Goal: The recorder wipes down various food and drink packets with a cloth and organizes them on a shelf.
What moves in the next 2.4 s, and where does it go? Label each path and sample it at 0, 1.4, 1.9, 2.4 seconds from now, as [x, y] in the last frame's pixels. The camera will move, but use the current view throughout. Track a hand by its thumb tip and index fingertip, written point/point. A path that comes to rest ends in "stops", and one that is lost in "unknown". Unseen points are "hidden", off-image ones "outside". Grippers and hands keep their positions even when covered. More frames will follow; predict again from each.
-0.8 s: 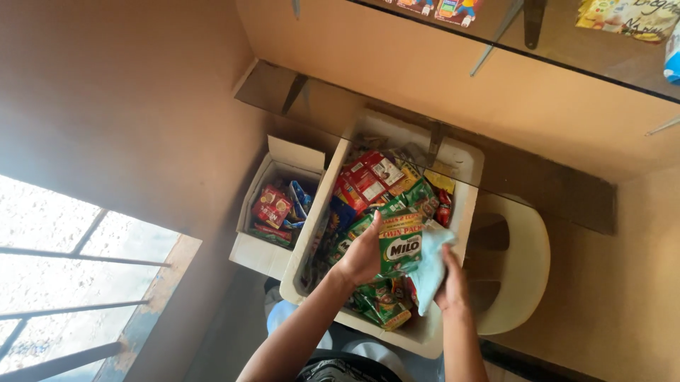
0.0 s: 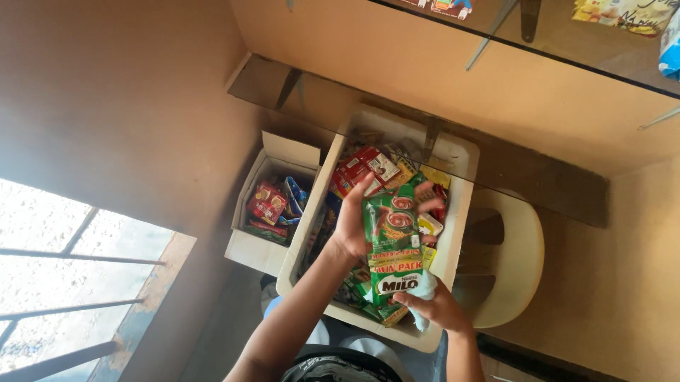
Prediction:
green Milo twin pack sachet: [394, 249] [396, 233] [389, 245] [393, 244]
light blue cloth: [424, 294] [425, 233] [385, 224] [414, 276]
left hand: [372, 171]/[427, 181] [368, 191]/[417, 213] [371, 207]/[408, 221] [385, 217]/[400, 233]
right hand: [399, 296]/[397, 276] [405, 247]/[419, 217] [381, 247]/[381, 220] [396, 257]/[396, 247]

